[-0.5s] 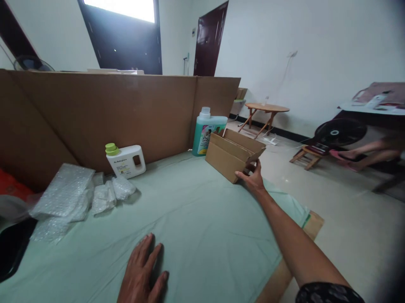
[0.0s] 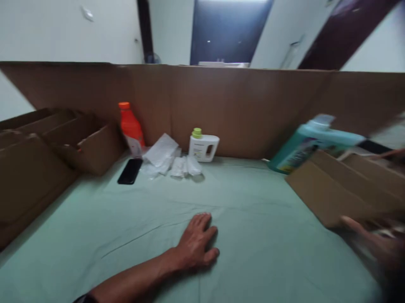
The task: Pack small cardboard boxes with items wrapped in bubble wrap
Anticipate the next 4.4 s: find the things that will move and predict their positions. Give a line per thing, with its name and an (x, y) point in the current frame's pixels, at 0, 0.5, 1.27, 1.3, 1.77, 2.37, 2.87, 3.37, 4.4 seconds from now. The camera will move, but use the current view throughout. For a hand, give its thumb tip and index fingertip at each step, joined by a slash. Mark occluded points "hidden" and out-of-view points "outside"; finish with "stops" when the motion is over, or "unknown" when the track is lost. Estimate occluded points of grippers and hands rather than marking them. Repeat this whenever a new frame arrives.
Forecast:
small cardboard box with red packets: (92, 145) (92, 145) (68, 177) (61, 185) (35, 221) (176, 191) (173, 182) (173, 182) (178, 206)
long bubble wrap strip: (161, 151) (161, 151) (161, 151) (161, 151) (161, 151) (161, 151) (161, 147) (175, 133) (235, 199)

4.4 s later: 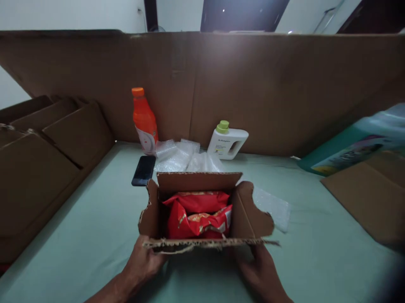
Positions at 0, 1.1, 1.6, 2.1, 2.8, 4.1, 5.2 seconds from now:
small cardboard box with red packets: (202, 215) (197, 184) (201, 175) stops
long bubble wrap strip: (271, 207) (271, 207) (269, 206) (219, 290) (208, 260) (210, 253) (197, 255)
right hand: (232, 245)/(234, 236) (224, 207)/(221, 189) (268, 222)/(262, 214) (250, 276)/(242, 271) (286, 286)/(289, 265) (263, 259)/(255, 245) (246, 239)/(241, 235)

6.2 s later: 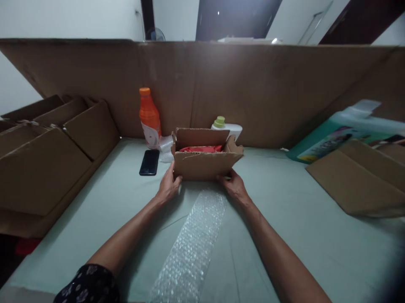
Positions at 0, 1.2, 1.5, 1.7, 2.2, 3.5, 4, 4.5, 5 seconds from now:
small cardboard box with red packets: (204, 156) (202, 157) (202, 157) (202, 157) (202, 157) (202, 157) (202, 157) (207, 159) (209, 222)
long bubble wrap strip: (193, 246) (190, 251) (187, 239) (187, 236) (187, 243) (192, 252) (210, 286) (256, 237) (205, 193)
right hand: (218, 176)/(221, 169) outside (216, 289)/(215, 265) (205, 299)/(194, 283) (205, 282)/(197, 268) (198, 265)/(192, 252) (216, 282)/(212, 273) (273, 235)/(269, 225) (228, 194)/(219, 190)

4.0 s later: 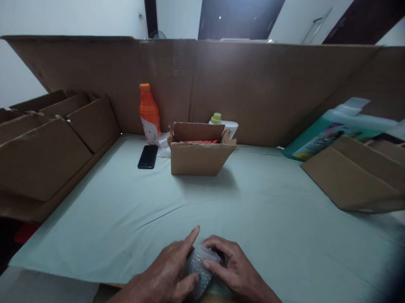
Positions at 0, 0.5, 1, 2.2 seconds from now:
small cardboard box with red packets: (199, 150) (202, 151) (201, 203) (197, 194)
long bubble wrap strip: (201, 265) (246, 220) (194, 170) (167, 189)
left hand: (191, 269)/(192, 220) (179, 157)/(183, 156) (155, 210)/(165, 206) (130, 237)/(133, 194)
right hand: (206, 259)/(203, 254) (261, 217)/(259, 210) (215, 171)/(208, 168) (276, 237)/(268, 226)

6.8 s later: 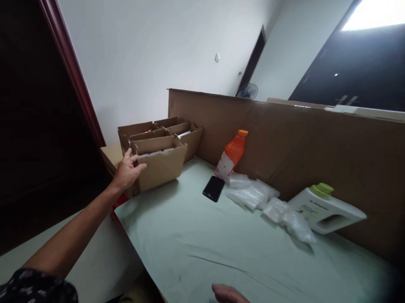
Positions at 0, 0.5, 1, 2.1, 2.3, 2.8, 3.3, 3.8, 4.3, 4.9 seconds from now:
small cardboard box with tissue packs: (158, 162) (218, 259) (208, 260) (247, 248) (247, 244) (272, 239) (283, 238) (283, 238) (291, 242) (298, 238)
short bubble wrap sheet: (299, 226) (299, 226) (299, 226) outside outside outside outside outside outside (253, 299)
left hand: (146, 163)/(144, 163) (174, 264)/(166, 211) (181, 265)/(175, 254) (217, 249)/(210, 239) (223, 251)/(211, 238) (242, 244)/(231, 228) (228, 272)/(223, 248) (232, 272)/(226, 249) (249, 241)/(244, 217) outside

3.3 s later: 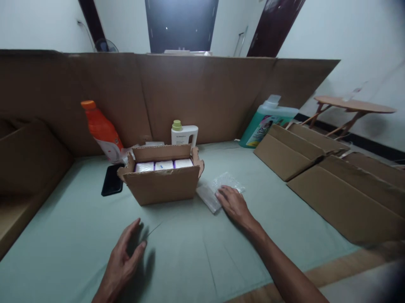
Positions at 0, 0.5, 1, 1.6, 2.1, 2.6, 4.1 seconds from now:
short bubble wrap sheet: (220, 191) (185, 225) (174, 231) (169, 228) (170, 231) (176, 237) (166, 159)
left hand: (142, 238)/(139, 220) (137, 241)/(136, 222) (150, 197)/(142, 180) (154, 267)/(164, 243) (133, 246)/(134, 243) (139, 255)/(147, 240) (162, 160)/(151, 166)
right hand: (217, 193)/(216, 193) (168, 272)/(162, 251) (190, 190)/(191, 179) (185, 240)/(177, 230) (194, 210)/(196, 208) (204, 233)/(199, 217) (176, 152)/(187, 164)

